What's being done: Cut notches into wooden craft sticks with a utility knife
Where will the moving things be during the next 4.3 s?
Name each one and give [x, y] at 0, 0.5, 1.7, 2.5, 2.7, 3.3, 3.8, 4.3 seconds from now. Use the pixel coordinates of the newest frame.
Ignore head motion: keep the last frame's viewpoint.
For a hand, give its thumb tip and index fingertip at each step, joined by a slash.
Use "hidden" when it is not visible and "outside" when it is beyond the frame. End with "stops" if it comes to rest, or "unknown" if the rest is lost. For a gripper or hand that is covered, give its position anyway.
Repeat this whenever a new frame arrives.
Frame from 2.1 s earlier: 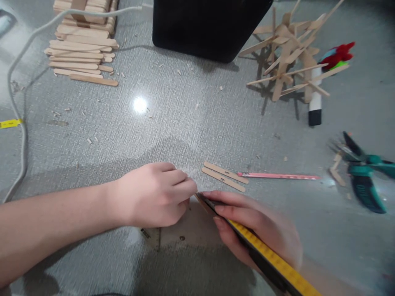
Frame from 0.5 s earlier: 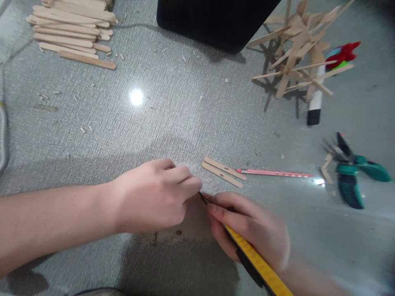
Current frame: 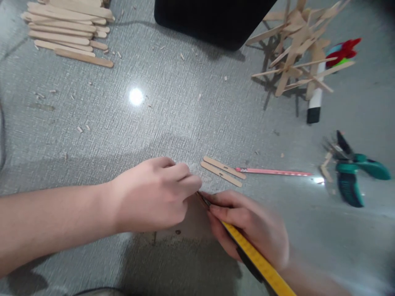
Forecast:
yellow and black utility knife: [246, 248] [244, 249] [259, 256] [271, 248] [275, 251] [276, 254] [265, 252] [259, 248]
left hand: [186, 199]/[176, 198] [185, 197]/[176, 196] [184, 193]/[176, 195] [185, 195]/[182, 190] [189, 194]/[190, 188] [189, 194]/[189, 188] [187, 196]/[179, 196] [186, 200]/[183, 194]
right hand: [208, 207]/[202, 225] [210, 209]/[204, 228] [214, 209]/[220, 238] [220, 210]/[222, 234] [218, 211]/[222, 236] [221, 210]/[221, 210] [218, 214]/[215, 208] [217, 213]/[209, 207]

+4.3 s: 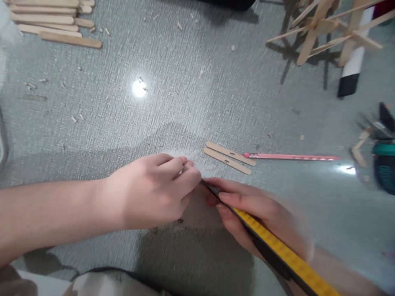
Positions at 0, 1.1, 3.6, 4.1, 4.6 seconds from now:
yellow and black utility knife: [265, 238] [254, 244] [260, 246] [266, 245] [272, 244]
left hand: [186, 189]/[184, 183] [188, 185]/[184, 186] [186, 181]/[193, 176] stops
right hand: [220, 202]/[211, 196] [215, 209]/[211, 212] [218, 200]/[206, 218] unknown

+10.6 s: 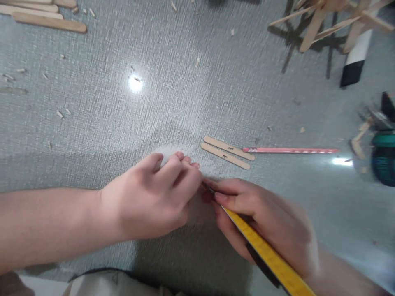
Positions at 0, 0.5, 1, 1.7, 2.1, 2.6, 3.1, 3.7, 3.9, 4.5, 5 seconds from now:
yellow and black utility knife: [256, 243] [257, 243] [281, 244] [291, 240] [286, 241] [283, 244] [264, 242] [257, 240] [256, 241] [254, 240] [242, 247]
notched wooden craft stick: hidden hidden [202, 182] [196, 170] [193, 170] [189, 189] [191, 186] [190, 186] [189, 186] [190, 186] [191, 189]
left hand: [189, 188]/[196, 172] [191, 186]/[198, 172] [186, 185]/[198, 171] [185, 214]/[179, 211] [184, 200]/[173, 207] [177, 187]/[169, 193] [184, 173]/[176, 184] [183, 176]/[168, 185] [183, 176]/[169, 185] [183, 177]/[171, 185] [184, 181]/[164, 191]
right hand: [218, 203]/[214, 210] [217, 202]/[210, 206] [236, 209]/[235, 206] [228, 206]/[227, 194] [230, 203]/[227, 197] [231, 207]/[226, 206] [216, 204]/[211, 201] [213, 200]/[208, 199] [214, 201]/[209, 198] [214, 201]/[209, 200] [208, 205]/[202, 205]

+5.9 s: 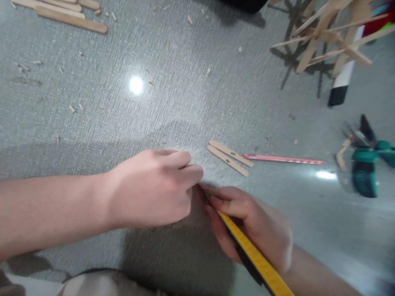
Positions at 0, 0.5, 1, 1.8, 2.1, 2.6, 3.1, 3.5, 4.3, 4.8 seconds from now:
yellow and black utility knife: [244, 244] [255, 243] [250, 241] [243, 248] [255, 248] [251, 244] [251, 244] [246, 249] [246, 249] [266, 250]
right hand: [210, 206]/[209, 205] [216, 205]/[212, 204] [215, 204]/[210, 203] [209, 207]/[209, 209] [218, 209]/[219, 214] [213, 205]/[211, 204] [214, 206]/[211, 204] [211, 207]/[207, 211] [211, 208]/[210, 211] [229, 217]/[226, 209]

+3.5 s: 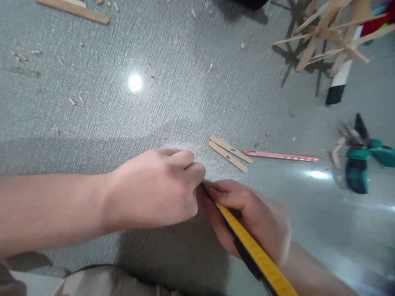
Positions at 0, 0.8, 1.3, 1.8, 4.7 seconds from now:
yellow and black utility knife: [246, 241] [246, 241] [265, 243] [283, 241] hidden
left hand: [192, 188]/[172, 194] [186, 186]/[174, 187] [186, 186]/[173, 189] [195, 176]/[187, 181] [181, 163]/[174, 175]
right hand: [211, 202]/[208, 205] [211, 202]/[211, 205] [229, 212]/[226, 204] [230, 206]/[229, 196] unknown

